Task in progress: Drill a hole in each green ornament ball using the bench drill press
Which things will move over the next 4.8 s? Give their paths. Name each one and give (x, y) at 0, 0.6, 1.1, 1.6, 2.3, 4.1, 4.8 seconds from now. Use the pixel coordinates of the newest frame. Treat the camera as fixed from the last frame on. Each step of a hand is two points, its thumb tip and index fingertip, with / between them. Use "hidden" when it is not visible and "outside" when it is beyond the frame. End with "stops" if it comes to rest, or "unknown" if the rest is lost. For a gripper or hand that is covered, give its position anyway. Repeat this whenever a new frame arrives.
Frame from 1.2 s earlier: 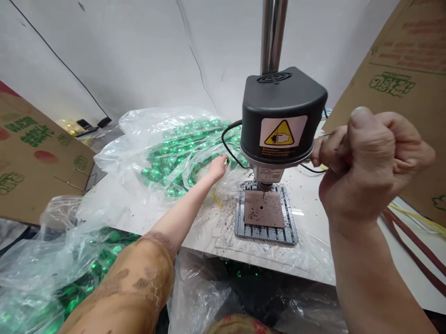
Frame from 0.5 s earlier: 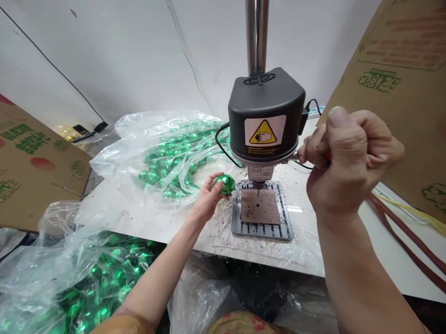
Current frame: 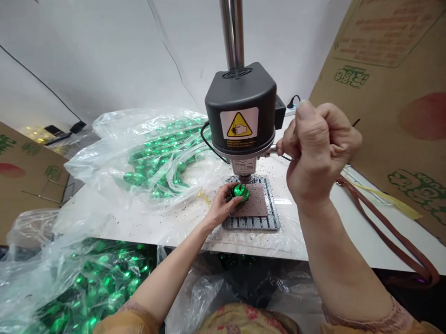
green faceted ornament ball: hidden hidden hidden hidden hidden (205, 166) (227, 196)
left hand: (243, 196)/(239, 185) (253, 203)/(245, 187) (254, 203)/(246, 188) (253, 203)/(246, 188) (252, 201)/(243, 188) (209, 155)/(209, 158) (221, 188)/(226, 182)
right hand: (303, 103)/(306, 147) (298, 107)/(306, 149) (294, 149)/(302, 181) (303, 168)/(306, 190) (302, 117)/(304, 162) (300, 124)/(300, 163) (303, 122)/(303, 160)

